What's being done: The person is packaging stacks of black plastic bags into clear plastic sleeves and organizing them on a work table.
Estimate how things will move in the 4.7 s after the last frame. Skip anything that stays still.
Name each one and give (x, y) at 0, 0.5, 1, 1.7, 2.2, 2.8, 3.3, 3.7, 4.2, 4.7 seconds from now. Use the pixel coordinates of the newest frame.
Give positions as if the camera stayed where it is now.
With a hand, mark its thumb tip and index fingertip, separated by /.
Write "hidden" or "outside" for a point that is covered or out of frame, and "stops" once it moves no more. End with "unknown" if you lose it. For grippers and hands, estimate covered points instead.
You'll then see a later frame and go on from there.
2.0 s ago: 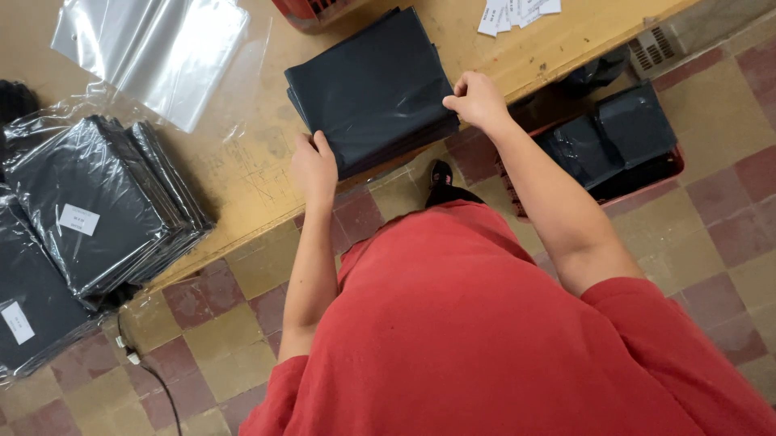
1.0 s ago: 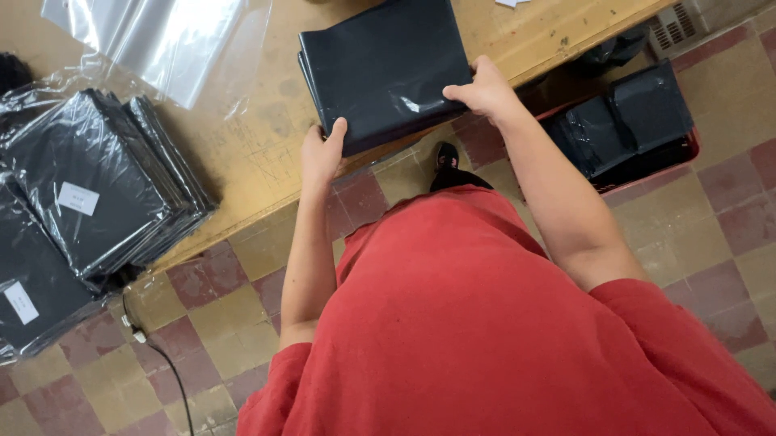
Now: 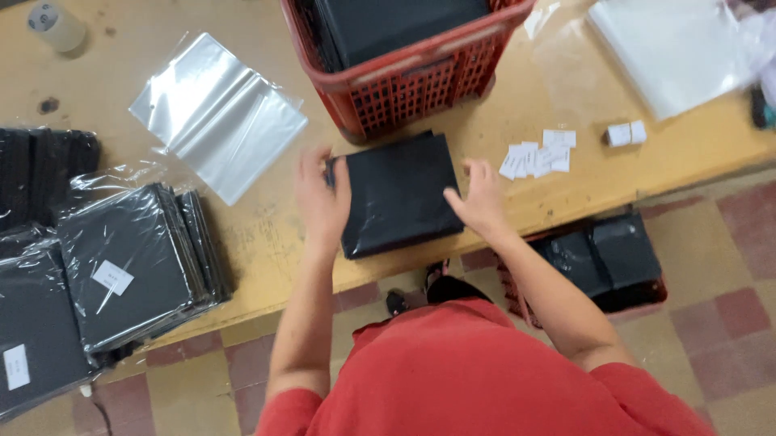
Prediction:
stack of folded black plastic bags: (396, 194) (396, 194) (396, 194) (396, 194) (391, 191) (390, 194) (388, 196) (390, 191) (392, 187) (387, 207)
bundle of folded black plastic bags: (400, 24) outside outside (389, 177) (387, 185) (386, 192) (386, 194) (390, 193) hidden hidden
left hand: (342, 160)/(329, 149) (355, 34)/(340, 44) outside (329, 198)/(332, 197) (327, 199)/(329, 206) (341, 237)/(338, 236) (339, 240)/(342, 246) (342, 243)/(346, 249) (346, 209)/(340, 218) (358, 178)/(339, 183)
right hand: (450, 193)/(464, 167) outside outside (429, 156)/(440, 146) (447, 174)/(457, 175) (452, 208)/(458, 207) (453, 201)/(463, 204) (458, 206)/(464, 208) (428, 196)/(451, 195) (420, 210)/(444, 156)

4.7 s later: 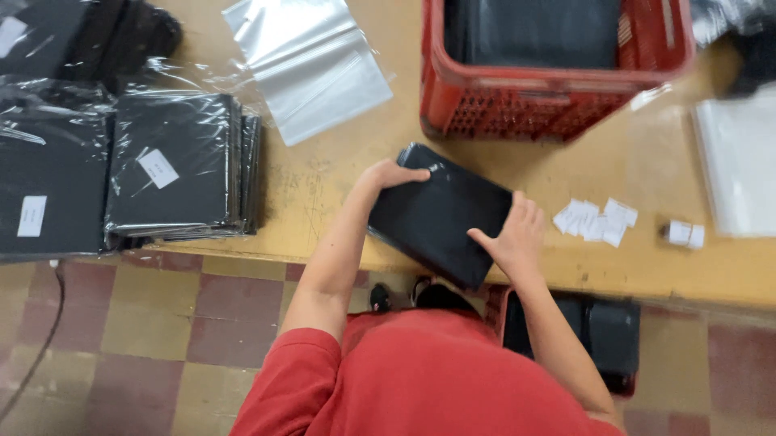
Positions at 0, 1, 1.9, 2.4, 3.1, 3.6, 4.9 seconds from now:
stack of folded black plastic bags: (440, 216) (452, 215) (446, 230) (440, 222) (446, 217) (461, 233) (447, 230)
clear plastic sleeve: (308, 63) (308, 63) (319, 69) (339, 105) (341, 117) (354, 132) (370, 156)
left hand: (430, 179)/(402, 174) (353, 140)/(351, 134) (343, 134)/(349, 138) (357, 163)/(362, 165) (361, 173)/(369, 177) (384, 175)/(377, 170) (383, 179)/(386, 176)
right hand: (473, 232)/(519, 192) (461, 192)/(454, 167) (475, 218)/(468, 230) (471, 213)/(461, 218) (476, 213)/(467, 223) (487, 233)/(483, 231) (476, 234)/(471, 226)

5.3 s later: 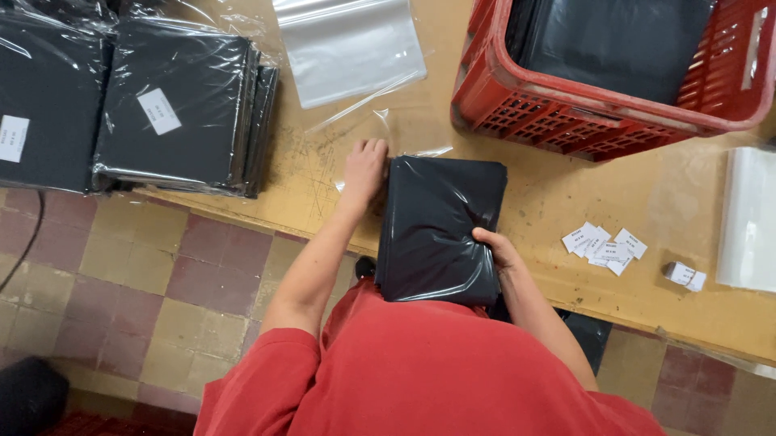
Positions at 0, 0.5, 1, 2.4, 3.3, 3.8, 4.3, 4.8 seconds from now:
stack of folded black plastic bags: (441, 230) (420, 227) (406, 225) stops
clear plastic sleeve: (378, 133) (370, 125) (370, 127) (367, 113) (363, 122) (367, 118) (374, 125) (368, 129)
left hand: (386, 159)/(382, 155) (370, 159)/(370, 154) (377, 162)/(375, 150) (386, 143)/(375, 127) (378, 137)/(372, 132) (317, 137)/(321, 136) (326, 148)/(324, 151) (324, 174)/(328, 171)
right hand: (472, 235)/(465, 229) (454, 210)/(447, 207) (417, 184)/(426, 153) (403, 119)/(407, 120) (384, 122)/(399, 119) (424, 119)/(420, 113) (426, 131)/(436, 116) (422, 136)/(420, 131)

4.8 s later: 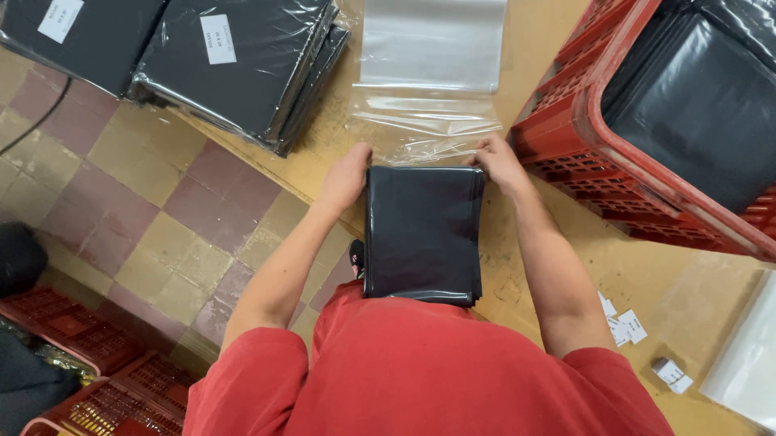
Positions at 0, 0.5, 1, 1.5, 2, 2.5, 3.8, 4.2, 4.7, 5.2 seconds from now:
clear plastic sleeve: (424, 131) (426, 132) (421, 136) (426, 135) (428, 141) (428, 142) (422, 164) (423, 148) (427, 148) (427, 155)
left hand: (366, 162)/(371, 159) (369, 154)/(364, 155) (369, 170)/(364, 176) (380, 164)/(374, 174) (390, 167)/(374, 175) (370, 184)/(368, 189) (367, 191)/(370, 184) (370, 177)/(370, 182) (373, 172)/(373, 176) (378, 170)/(384, 173)
right hand: (475, 155)/(474, 150) (472, 166)/(477, 159) (478, 172)/(475, 166) (490, 168)/(482, 175) (472, 176)/(487, 176) (489, 167)/(494, 184) (469, 190)/(475, 187) (466, 186)/(466, 177) (460, 175)/(460, 163) (455, 179)/(456, 161)

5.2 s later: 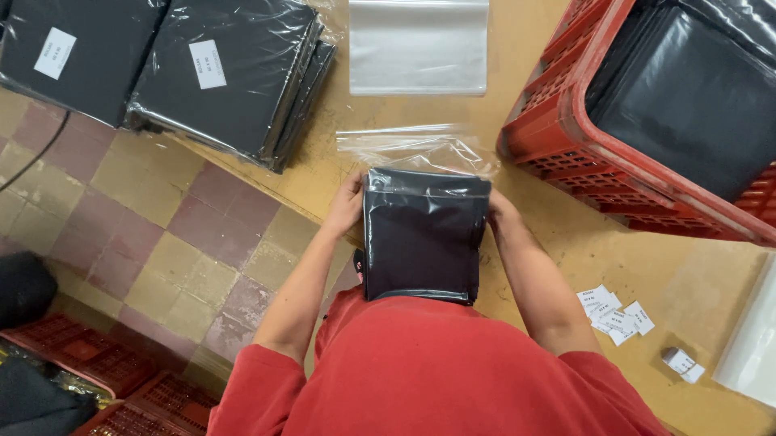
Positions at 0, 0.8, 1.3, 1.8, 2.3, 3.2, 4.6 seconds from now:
clear plastic sleeve: (420, 160) (423, 155) (417, 146) (431, 158) (436, 170) (413, 174) (425, 161)
left hand: (372, 179)/(378, 181) (370, 200)/(376, 199) (362, 214)/(360, 208) (430, 185)/(429, 177) (449, 182)/(448, 180) (362, 177)/(351, 172) (377, 185)/(372, 176)
right hand: (449, 182)/(449, 164) (442, 187)/(439, 164) (494, 174)/(454, 183) (431, 216)/(457, 185) (425, 217)/(466, 172) (446, 200)/(454, 197) (485, 178)/(482, 185)

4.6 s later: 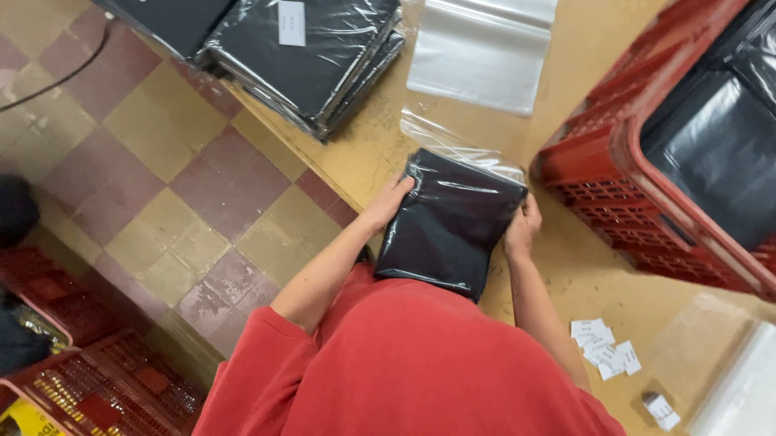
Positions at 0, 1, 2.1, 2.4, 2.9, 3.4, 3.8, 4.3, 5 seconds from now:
stack of folded black plastic bags: (449, 224) (447, 225) (459, 244) (456, 236) (450, 220) (443, 225) (447, 225) (446, 224) (442, 221)
clear plastic sleeve: (464, 163) (464, 157) (482, 183) (468, 182) (463, 160) (458, 175) (458, 185) (453, 187) (445, 202)
left hand: (419, 174)/(411, 168) (422, 171)/(415, 153) (442, 186)/(446, 188) (405, 217)/(417, 203) (422, 188)/(408, 169) (425, 174)/(410, 156) (425, 197)/(404, 170) (411, 208)/(398, 192) (416, 171)/(398, 161)
right hand: (515, 192)/(511, 198) (484, 213)/(498, 200) (533, 224)/(509, 206) (511, 221)/(507, 205) (489, 208)/(516, 182) (480, 240)/(491, 229) (477, 214)/(490, 202) (474, 196)/(494, 184) (478, 215)/(491, 210)

